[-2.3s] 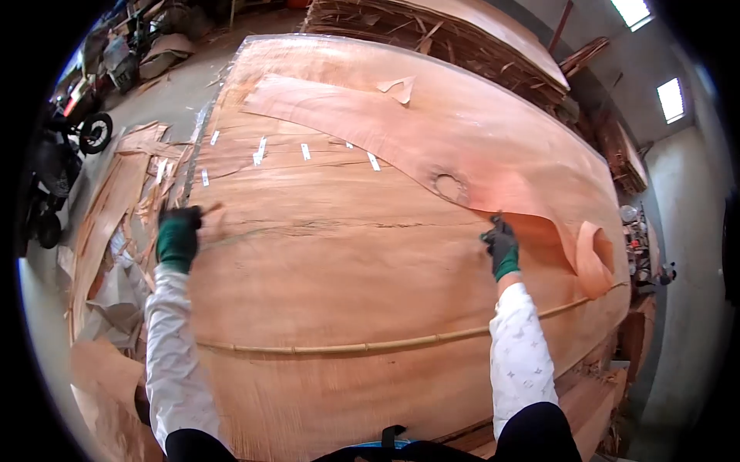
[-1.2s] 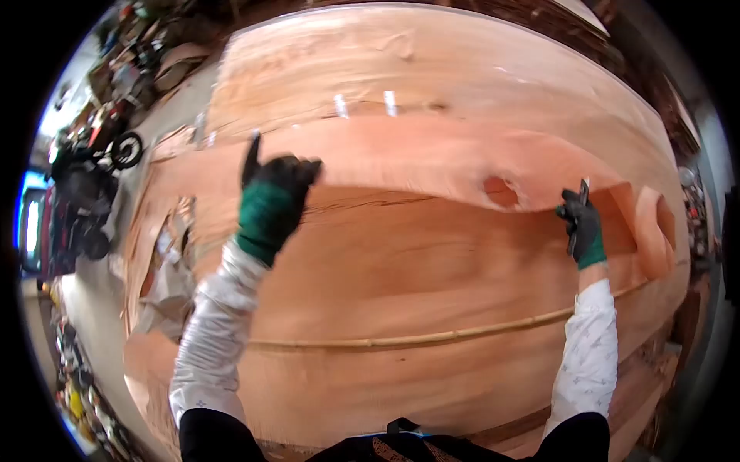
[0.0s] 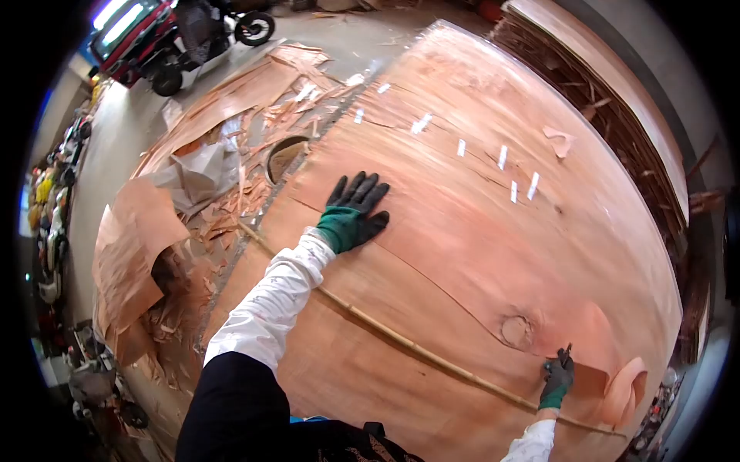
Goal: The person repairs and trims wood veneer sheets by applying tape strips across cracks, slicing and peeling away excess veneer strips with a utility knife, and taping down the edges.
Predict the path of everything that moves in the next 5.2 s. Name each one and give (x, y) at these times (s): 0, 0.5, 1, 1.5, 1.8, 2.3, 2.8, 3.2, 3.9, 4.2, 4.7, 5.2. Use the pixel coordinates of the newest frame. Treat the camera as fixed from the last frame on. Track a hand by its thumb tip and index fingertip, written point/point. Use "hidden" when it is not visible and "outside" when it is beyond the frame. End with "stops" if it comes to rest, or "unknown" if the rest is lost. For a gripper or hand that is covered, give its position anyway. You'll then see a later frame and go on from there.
long curled veneer strip with knot hole: (509, 295) (542, 315) (507, 297) (502, 293) (506, 296) (526, 306) (501, 296) (449, 281) (525, 312) stops
black utility knife: (567, 353) (560, 367) (547, 306) (546, 310) (544, 311) (539, 311) (553, 307) (411, 185) (368, 156) (383, 165) (504, 237) (588, 331)
left hand: (382, 216)/(384, 185) (383, 214)/(391, 184) (379, 215)/(381, 183) (376, 214)/(379, 183) (364, 196)/(368, 171) (348, 182)/(353, 161) (345, 182)/(340, 158) (343, 178)/(333, 156) (340, 173)/(331, 148) (346, 174)/(338, 146) (351, 174)/(343, 146) (343, 170)/(340, 145)
right hand: (554, 360)/(560, 348) (556, 368)/(564, 357) (543, 308)/(552, 293) (541, 312)/(550, 297) (540, 313)/(550, 299) (542, 315)/(551, 306) (545, 307)/(553, 294) (412, 195)/(413, 183) (354, 161)/(352, 156) (356, 161)/(355, 158) (492, 233)/(490, 231) (578, 330)/(577, 320)

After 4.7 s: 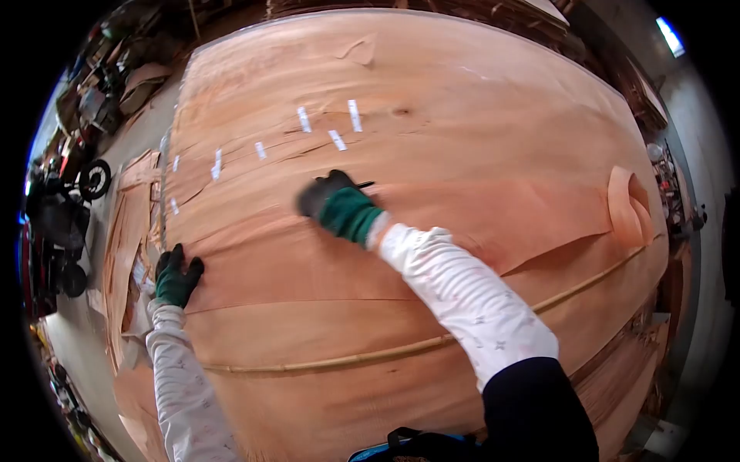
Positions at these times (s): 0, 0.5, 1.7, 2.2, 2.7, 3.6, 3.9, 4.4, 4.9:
black utility knife: (345, 191) (527, 193) (202, 302) (405, 227) (517, 172) (259, 266) (260, 265) (270, 257) (288, 262)
tapered veneer patch: hidden hidden hidden hidden (292, 233) (267, 238) (263, 236) (286, 233) (286, 233)
left hand: (192, 266)/(172, 250) (184, 269)/(170, 251) (175, 300)/(173, 254) (176, 304)/(173, 255) (179, 302)/(173, 252) (181, 304)/(169, 262) (169, 291)/(160, 267) (136, 354)/(136, 354) (194, 366)/(196, 365)
right hand: (329, 199)/(327, 198) (513, 202)/(502, 193) (189, 313)/(186, 313) (379, 244)/(379, 245) (519, 178)/(513, 172) (260, 270)/(255, 250) (254, 279)/(252, 258) (261, 270)/(259, 254) (220, 280)/(216, 264)

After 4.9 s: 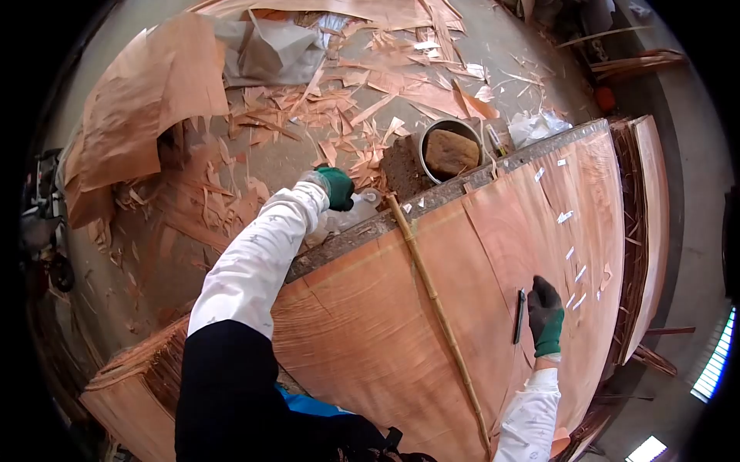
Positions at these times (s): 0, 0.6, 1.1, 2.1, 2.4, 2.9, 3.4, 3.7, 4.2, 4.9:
white perforated tape strip: hidden (368, 136) (420, 192) (496, 160) (607, 388) outside (491, 460) (535, 418) (537, 388) (501, 379)
left hand: (358, 198)/(347, 191) (296, 31)/(309, 17) (424, 177)/(439, 165) (429, 176)/(447, 149) (422, 165)/(441, 145) outside outside/(496, 454) (536, 420)/(532, 416) (536, 395)/(535, 390) (541, 361)/(535, 358)
right hand: (532, 293)/(537, 280) (372, 174)/(365, 173) (452, 191)/(443, 180) (548, 178)/(552, 178) (602, 412)/(602, 414) outside (507, 452)/(508, 449) (529, 418)/(539, 413) (532, 390)/(539, 383) (541, 355)/(545, 349)

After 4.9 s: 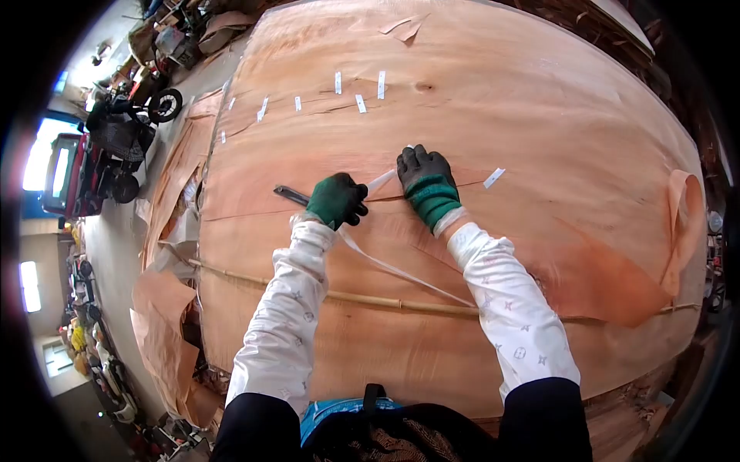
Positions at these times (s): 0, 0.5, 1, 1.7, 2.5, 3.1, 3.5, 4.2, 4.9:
black utility knife: (293, 195) (293, 195) (293, 195) (293, 195) (293, 195) (293, 195) (293, 195) (307, 206) (405, 378)
white perforated tape strip: (364, 254) (378, 257) (349, 230) (253, 216) (269, 214) (208, 234) (261, 252) (286, 297) (332, 364)
left hand: (370, 186)/(364, 193) (332, 220)/(335, 223) (275, 175)/(279, 171) (190, 194)/(192, 191) (235, 242)/(238, 238) (167, 253)/(167, 249) (196, 233)/(199, 230) (172, 278)/(176, 266) outside
right hand: (410, 171)/(407, 159) (384, 221)/(377, 203) (283, 177)/(283, 162) (224, 181)/(220, 172) (257, 232)/(251, 219) (221, 222)/(208, 205) (212, 235)/(206, 223) (286, 204)/(292, 193) (417, 373)/(406, 353)

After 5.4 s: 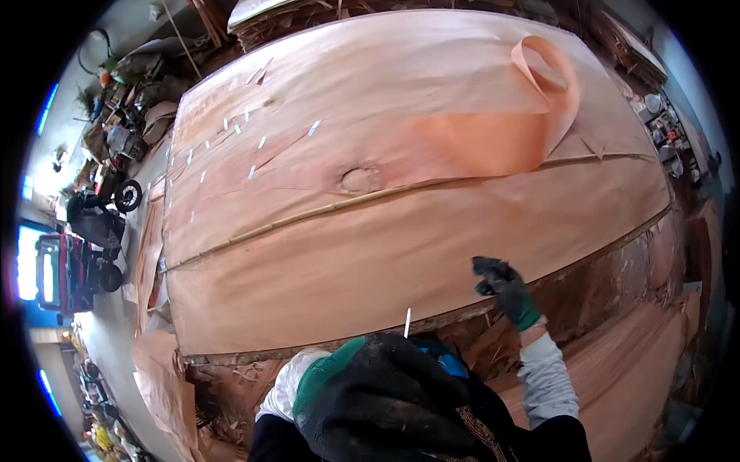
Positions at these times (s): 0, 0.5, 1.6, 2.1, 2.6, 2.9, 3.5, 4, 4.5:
long curled veneer strip with knot hole: (453, 144) (467, 143) (522, 104) (511, 91) (501, 77) (501, 77) (501, 77) (501, 77) (533, 96)
black utility knife: (490, 277) (494, 113) (570, 102) (516, 86) (390, 115) (409, 120) (421, 89) (427, 102) (474, 93)
white perforated tape strip: (407, 326) (459, 383) (521, 275) stops
left hand: (362, 351)/(388, 335) (477, 249)/(499, 232) (427, 138)/(409, 126) (418, 113)/(404, 103) (389, 127)/(375, 109) (396, 126)/(387, 106) (399, 131)/(396, 114) stops
right hand: (484, 270)/(476, 259) (505, 115)/(498, 103) (576, 104)/(570, 94) (520, 84)/(508, 73) (393, 112)/(390, 111) (413, 118)/(410, 118) (419, 91)/(410, 91) (417, 108)/(417, 108) (476, 96)/(467, 92)

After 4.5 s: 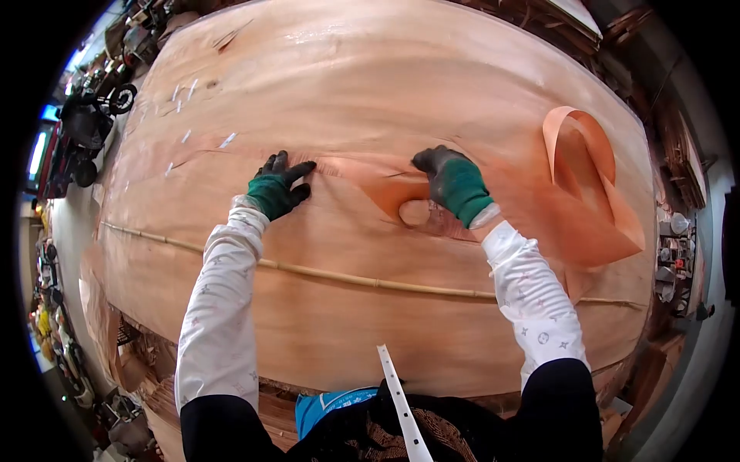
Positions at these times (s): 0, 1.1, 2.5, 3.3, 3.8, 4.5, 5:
long curled veneer strip with knot hole: (526, 208) (538, 178) stops
black utility knife: (437, 164) (382, 188) (371, 177) (436, 210) (406, 194) (513, 425) (587, 423)
white perforated tape strip: (401, 407) (401, 407) (241, 188) (356, 224) (345, 227) (495, 392) (560, 396)
left hand: (304, 191)/(308, 162) (275, 171)/(263, 145) (244, 193)/(241, 199) (390, 192)/(386, 182) (341, 251)/(345, 244) (523, 431)/(522, 425) (584, 422)/(581, 421)
right hand: (434, 173)/(425, 161) (341, 181)/(339, 170) (325, 183)/(316, 171) (391, 194)/(389, 179) (389, 209)/(392, 194) (506, 432)/(511, 422) (586, 421)/(588, 417)

